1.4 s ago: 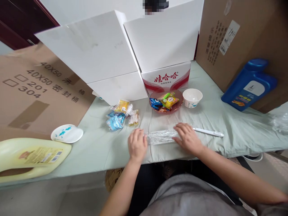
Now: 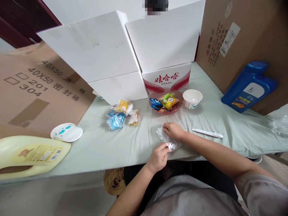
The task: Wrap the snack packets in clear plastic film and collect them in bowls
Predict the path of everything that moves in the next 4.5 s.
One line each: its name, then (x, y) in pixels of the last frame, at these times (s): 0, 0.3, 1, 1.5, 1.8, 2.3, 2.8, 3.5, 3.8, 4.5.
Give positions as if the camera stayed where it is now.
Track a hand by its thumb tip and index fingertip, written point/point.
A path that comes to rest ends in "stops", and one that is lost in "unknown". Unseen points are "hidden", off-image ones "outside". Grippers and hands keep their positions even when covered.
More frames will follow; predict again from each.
clear plastic film: (169, 140) (167, 140) (169, 141) (168, 141) (167, 139) (170, 136) (180, 112) hidden hidden hidden
clear plastic film: (134, 118) (134, 118) (134, 118) (134, 118) (134, 118) (134, 118) (134, 118) (134, 118) (134, 116) (153, 122)
gold snack packet: (134, 119) (134, 119) (134, 119) (134, 119) (134, 119) (134, 119) (134, 119) (134, 119) (134, 117) (153, 122)
left hand: (165, 152)/(174, 152) (161, 146)/(166, 145) (166, 140)/(168, 135) (162, 141)/(164, 129) (161, 140)/(165, 130) (165, 140)/(165, 137) (162, 139)/(163, 136) (152, 132)/(152, 125) (135, 117)/(136, 111) (148, 122)/(151, 122)
right hand: (163, 129)/(163, 129) (162, 130)/(163, 128) (175, 153)/(172, 150) (169, 137)/(167, 138) (166, 132)/(166, 132) (173, 124)/(172, 123) (184, 116)/(180, 116) (189, 110)/(189, 110) (199, 137)/(195, 131) (200, 136)/(196, 131)

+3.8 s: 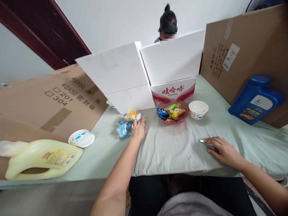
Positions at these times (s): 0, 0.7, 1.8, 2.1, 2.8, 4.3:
clear plastic film: (132, 115) (132, 115) (182, 145) (173, 145) (176, 154) (179, 156)
yellow snack packet: (131, 115) (131, 115) (183, 146) (177, 145) (175, 114) (175, 114)
clear plastic film: (142, 125) (160, 131) (153, 122) stops
gold snack packet: (142, 126) (160, 131) (152, 123) stops
left hand: (143, 126)/(144, 120) (155, 131)/(158, 131) (177, 148)/(178, 148) (150, 148)/(149, 148) (168, 170)/(170, 172) (168, 151)/(170, 150)
right hand: (207, 148)/(203, 142) (208, 147)/(203, 142) (197, 147)/(192, 144) (193, 147)/(190, 142) (196, 168)/(198, 167) (188, 157)/(182, 152)

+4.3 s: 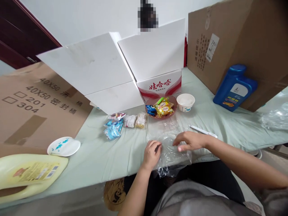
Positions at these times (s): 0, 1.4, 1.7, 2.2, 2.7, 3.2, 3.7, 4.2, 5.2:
clear plastic film: (170, 150) (168, 141) (167, 141) (172, 139) (166, 142) (173, 151) (172, 143) (171, 143) (176, 144)
left hand: (159, 146)/(162, 145) (148, 146)/(147, 147) (147, 147)/(145, 144) (170, 151)/(170, 139) (157, 158)/(151, 142) (152, 164)/(154, 164) (152, 142)/(153, 142) (171, 154)/(168, 141) (184, 172)/(187, 157)
right hand: (177, 150)/(173, 145) (188, 131)/(187, 132) (186, 130)/(189, 132) (187, 130)/(186, 128) (183, 155)/(178, 135) (199, 154)/(193, 154) (190, 135)/(192, 136) (172, 161)/(170, 141) (187, 158)/(185, 162)

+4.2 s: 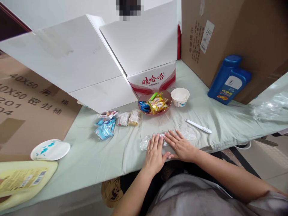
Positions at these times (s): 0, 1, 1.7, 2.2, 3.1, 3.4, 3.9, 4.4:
clear plastic film: (166, 139) (171, 140) (170, 138) (167, 139) (168, 140) (167, 138) (170, 137) (178, 98)
left hand: (166, 150)/(163, 138) (180, 167)/(182, 153) (177, 164)/(178, 149) (165, 144)/(166, 140) (166, 144)/(168, 139) (162, 142)/(164, 132) (164, 140)/(164, 136) (162, 139)/(163, 136)
right hand: (168, 157)/(165, 137) (182, 154)/(180, 158) (164, 123)/(165, 122) (164, 136)/(162, 135) (172, 144)/(169, 144) (168, 132)/(169, 133) (174, 129)/(173, 127) (181, 102)/(176, 101)

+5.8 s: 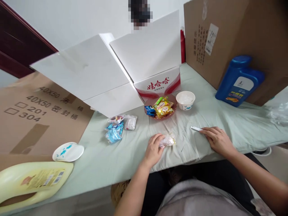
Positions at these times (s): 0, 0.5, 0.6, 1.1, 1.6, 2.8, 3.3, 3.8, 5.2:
clear plastic film: (167, 140) (165, 141) (165, 139) (160, 144) (165, 144) (171, 154) (171, 154) (169, 153) (170, 150)
gold snack packet: (167, 141) (165, 141) (165, 141) (160, 145) (164, 144) (171, 140) (165, 107) stops
white utility knife: (201, 131) (176, 141) (184, 135) (200, 129) stops
left hand: (161, 145)/(163, 136) (158, 144)/(158, 140) (154, 143)/(155, 141) (149, 143)/(149, 142) (143, 143)/(143, 143) (165, 143)/(166, 134) (165, 113)/(159, 103) (156, 139)/(154, 131) (148, 147)/(147, 145)
right hand: (206, 134)/(199, 132) (181, 144)/(173, 142) (189, 139)/(182, 136) (167, 149)/(163, 134) (193, 142)/(189, 146) (176, 155)/(176, 129) (176, 152)/(174, 132) (175, 153)/(173, 136) (191, 136)/(189, 131)

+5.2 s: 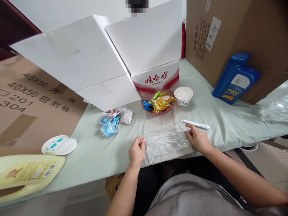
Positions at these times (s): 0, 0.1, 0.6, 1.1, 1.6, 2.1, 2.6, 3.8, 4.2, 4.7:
clear plastic film: (166, 144) (165, 143) (166, 140) (168, 148) (167, 141) (163, 140) (168, 141) (171, 141) stops
left hand: (144, 140)/(143, 139) (144, 139)/(142, 137) (164, 149)/(163, 137) (151, 164)/(156, 154) (144, 145)/(144, 144) (149, 145)/(147, 138) (163, 150)/(161, 140) (173, 159)/(173, 146) (173, 143)/(172, 146) (169, 140)/(172, 137)
right hand: (186, 131)/(185, 126) (185, 131)/(185, 125) (172, 146)/(169, 132) (193, 155)/(185, 145) (188, 135)/(187, 135) (177, 139)/(177, 130) (186, 155)/(180, 140) (171, 131)/(170, 128) (172, 130)/(171, 128) (177, 157)/(172, 151)

